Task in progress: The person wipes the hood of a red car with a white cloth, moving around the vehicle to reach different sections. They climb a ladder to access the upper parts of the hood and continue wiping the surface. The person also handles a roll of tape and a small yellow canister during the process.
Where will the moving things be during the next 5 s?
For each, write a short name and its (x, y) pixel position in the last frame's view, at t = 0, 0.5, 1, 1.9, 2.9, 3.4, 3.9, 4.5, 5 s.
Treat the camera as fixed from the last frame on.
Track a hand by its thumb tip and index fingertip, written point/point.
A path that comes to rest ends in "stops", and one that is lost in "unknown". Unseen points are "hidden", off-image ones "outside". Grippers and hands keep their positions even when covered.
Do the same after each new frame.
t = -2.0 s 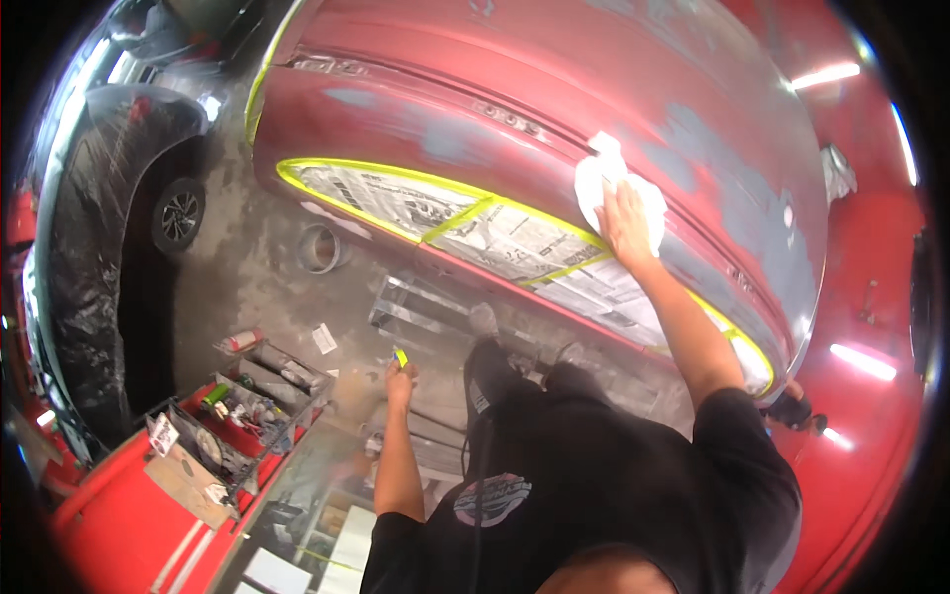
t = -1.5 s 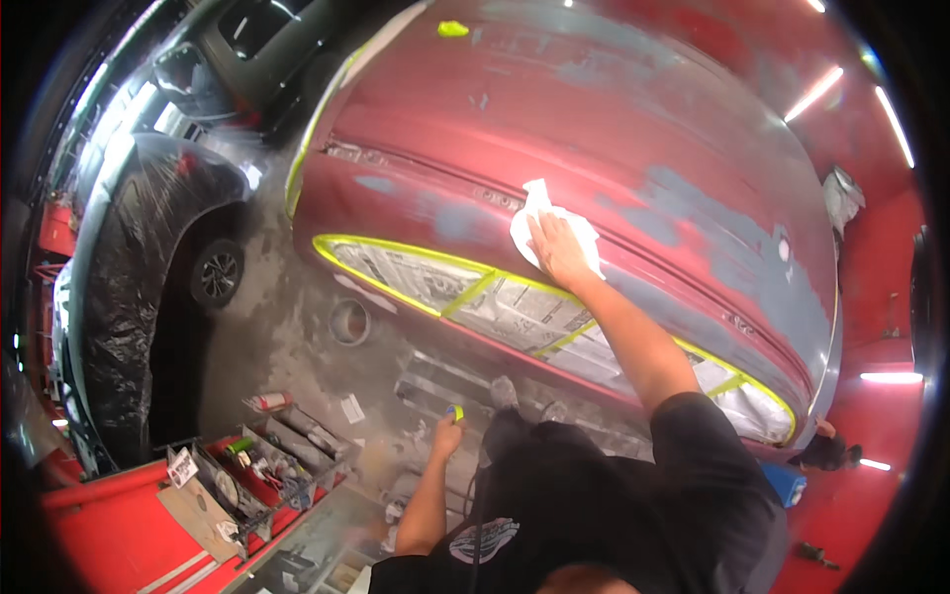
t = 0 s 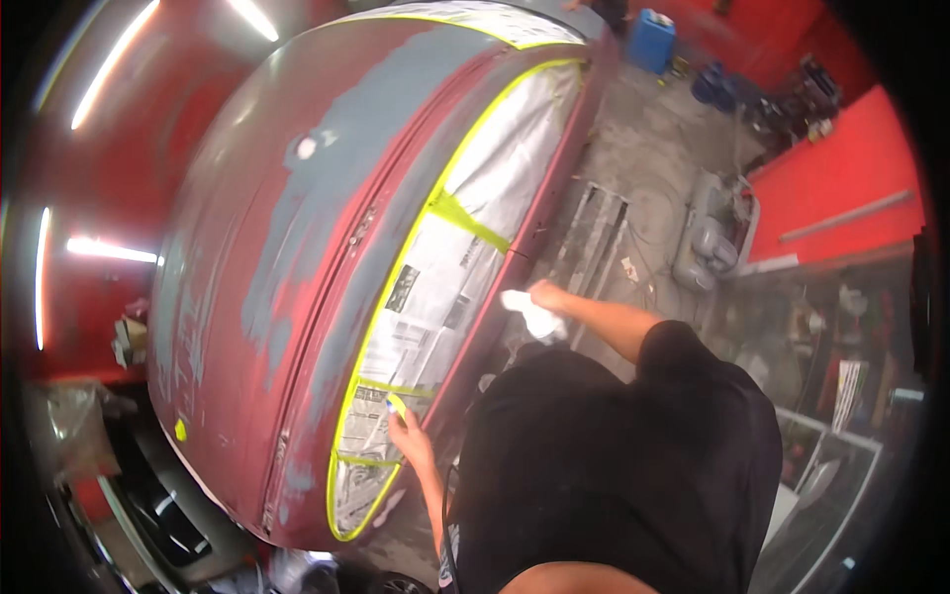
white cloth: (534, 315) (610, 379) (625, 454) (691, 434) (637, 451) (655, 419) (585, 441) (574, 445) (664, 475)
roll of yellow-green tape: (396, 405) (386, 307) (443, 249) (400, 107) (372, 116) (504, 84) (681, 297) (625, 280) (665, 279)
left hand: (411, 413)/(412, 415) (396, 319)/(390, 313) (453, 266)/(444, 258) (413, 120)/(404, 119) (383, 126)/(372, 125) (509, 98)/(499, 89) (679, 299)/(674, 291) (623, 282)/(622, 276) (594, 250)/(592, 241)
right hand: (520, 298)/(519, 301) (615, 372)/(612, 369) (632, 441)/(629, 439) (704, 435)/(702, 430) (648, 450)/(647, 449) (660, 422)/(657, 418) (593, 447)/(586, 445) (576, 458)/(574, 456) (663, 484)/(662, 482)

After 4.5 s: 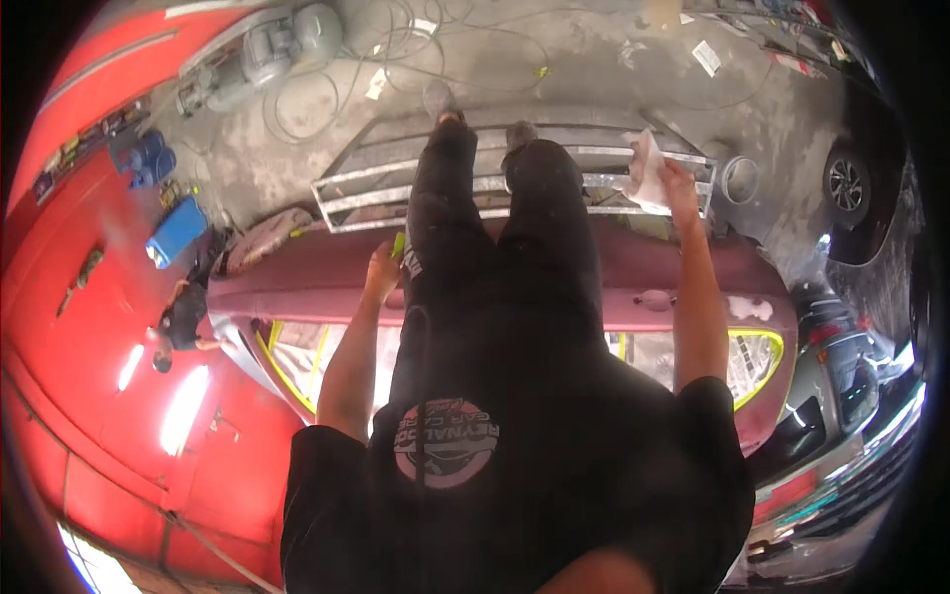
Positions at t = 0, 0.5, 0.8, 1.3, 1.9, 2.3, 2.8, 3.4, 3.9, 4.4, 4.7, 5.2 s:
white cloth: (644, 172) outside (592, 45) (383, 34) (374, 66) (369, 91) (395, 103) (403, 79) (401, 41) (343, 92) (331, 94) (260, 115)
roll of yellow-green tape: (398, 247) (351, 151) (331, 108) (387, 99) (427, 125) (405, 136) (461, 125) (533, 75) (449, 138) (362, 155) (333, 163) (282, 160)
left hand: (401, 252)/(397, 253) (393, 219)/(387, 223) (334, 116)/(335, 116) (395, 97)/(394, 97) (430, 124)/(432, 124) (409, 133)/(410, 134) (460, 118)/(464, 119) (532, 74)/(532, 73) (448, 130)/(453, 129) (365, 152)/(370, 153) (334, 158)/(337, 159) (281, 157)/(284, 159)
right hand: (663, 169)/(660, 163) outside (595, 22)/(583, 19) (382, 13)/(375, 22) (370, 48)/(366, 61) (355, 82)/(357, 95) (375, 103)/(384, 107) (391, 83)/(399, 83) (396, 48)/(402, 51) (339, 88)/(344, 92) (320, 93)/(326, 97) (253, 113)/(258, 117)

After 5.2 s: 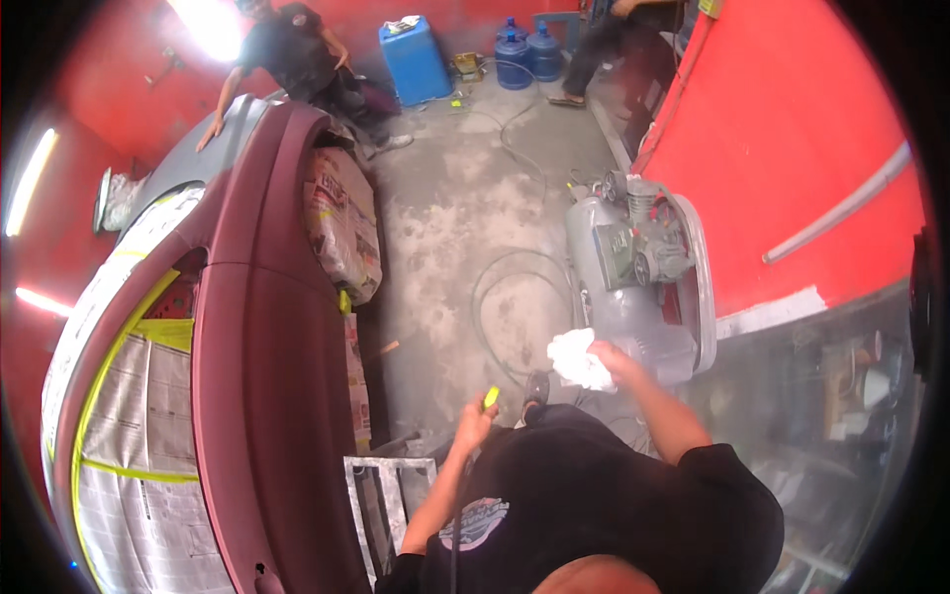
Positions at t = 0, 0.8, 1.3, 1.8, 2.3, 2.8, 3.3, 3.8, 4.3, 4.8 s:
white cloth: (579, 359) (512, 252) (423, 171) (434, 132) (447, 101) (449, 64) (520, 92) (518, 81) (516, 70) hidden
roll of yellow-green tape: (490, 398) (397, 232) (349, 162) (342, 105) (386, 55) (403, 22) (411, 30) (419, 50) (414, 50) (398, 43)
left hand: (496, 405)/(490, 397) (416, 258)/(410, 253) (382, 188)/(381, 190) (352, 145)/(345, 147) (394, 93)/(392, 94) (410, 57)/(410, 54) (418, 59)/(415, 60) (427, 75)/(426, 78) (421, 75)/(417, 78) (400, 68)/(396, 69)
right hand: (587, 350)/(575, 351) (518, 241)/(511, 244) (431, 150)/(422, 161) (431, 131)/(427, 135) (447, 101)/(445, 104) (461, 62)/(462, 66) (506, 91)/(508, 95) (496, 73)/(501, 78) (500, 71)/(507, 75) (485, 71)/(490, 77)

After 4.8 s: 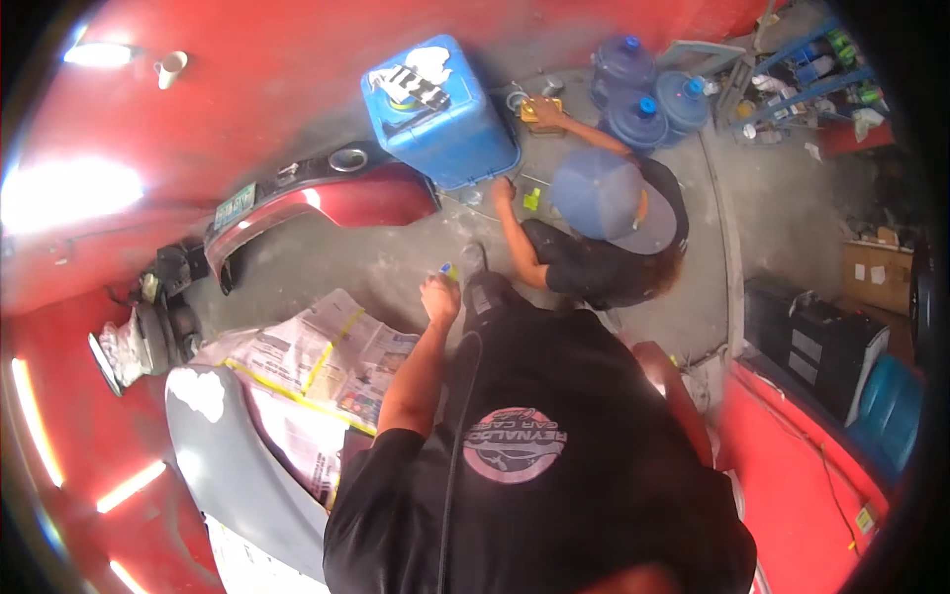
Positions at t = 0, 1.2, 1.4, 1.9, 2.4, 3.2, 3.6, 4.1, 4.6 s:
white cloth: hidden (522, 351) (528, 354) (541, 368) (516, 364) (437, 357) hidden hidden hidden
roll of yellow-green tape: (448, 272) (392, 107) stops
left hand: (456, 282)/(446, 276) (404, 130)/(404, 117) (407, 142)/(405, 130) (414, 262)/(418, 265) (406, 240)/(410, 244) (427, 230)/(430, 229) (426, 211)/(428, 212) (425, 222)/(427, 220) (415, 212)/(416, 214)
right hand: (626, 355)/(632, 361) (525, 356)/(528, 355) (530, 358)/(531, 355) (540, 348)/(544, 339) (523, 343)/(521, 346) (442, 341)/(440, 349) (447, 332)/(452, 344) (455, 321)/(475, 331) (508, 512)/(526, 496)

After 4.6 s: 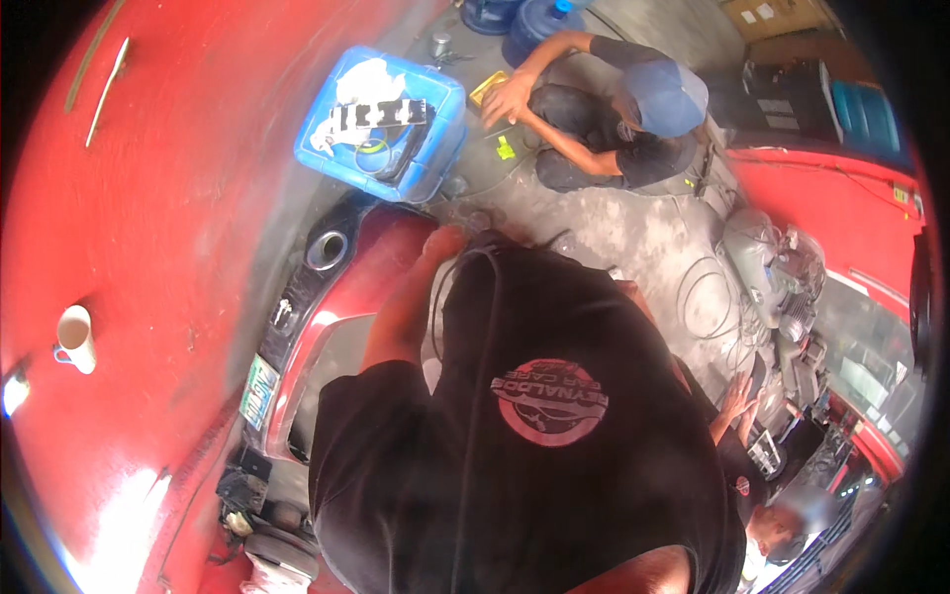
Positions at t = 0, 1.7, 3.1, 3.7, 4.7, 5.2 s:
white cloth: hidden hidden (411, 150) (380, 156) stops
left hand: (464, 238)/(461, 239) (462, 238)/(458, 238) (406, 158)/(406, 145) (509, 118)/(490, 104) (519, 100)/(515, 97) (522, 103)/(520, 97)
right hand: (735, 375)/(724, 356) (601, 288)/(598, 282) (590, 303)/(584, 292) (554, 215)/(547, 213) (506, 86)/(503, 62) (505, 87)/(504, 60)

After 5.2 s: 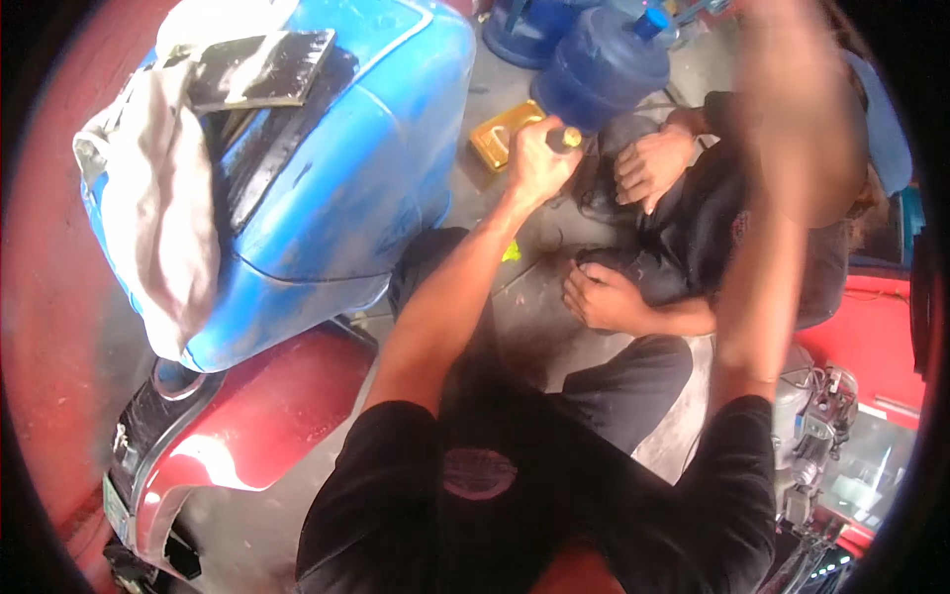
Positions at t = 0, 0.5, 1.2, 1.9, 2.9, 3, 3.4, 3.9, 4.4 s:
yellow-gold metal can: (505, 134) (505, 134) (501, 139) (522, 143) (546, 141) stops
screwdriver with black and yellow handle: (563, 140) (544, 116) (517, 85) (548, 119) (577, 79) (576, 81) (577, 64) (580, 58) (582, 37)
left hand: (595, 158)/(590, 145) (566, 157)/(556, 147) (519, 164)/(486, 124) (533, 179)/(502, 138) (583, 97)/(578, 68) (594, 90)/(591, 74) (600, 74)/(596, 64) (607, 66)/(602, 50) (606, 52)/(601, 50)
right hand: (671, 21)/outside (537, 136)/(546, 94) (501, 96)/(500, 78) (551, 129)/(540, 127) (599, 48)/(588, 41) (593, 48)/(580, 43) (599, 35)/(584, 31) (592, 28)/(585, 21) outside

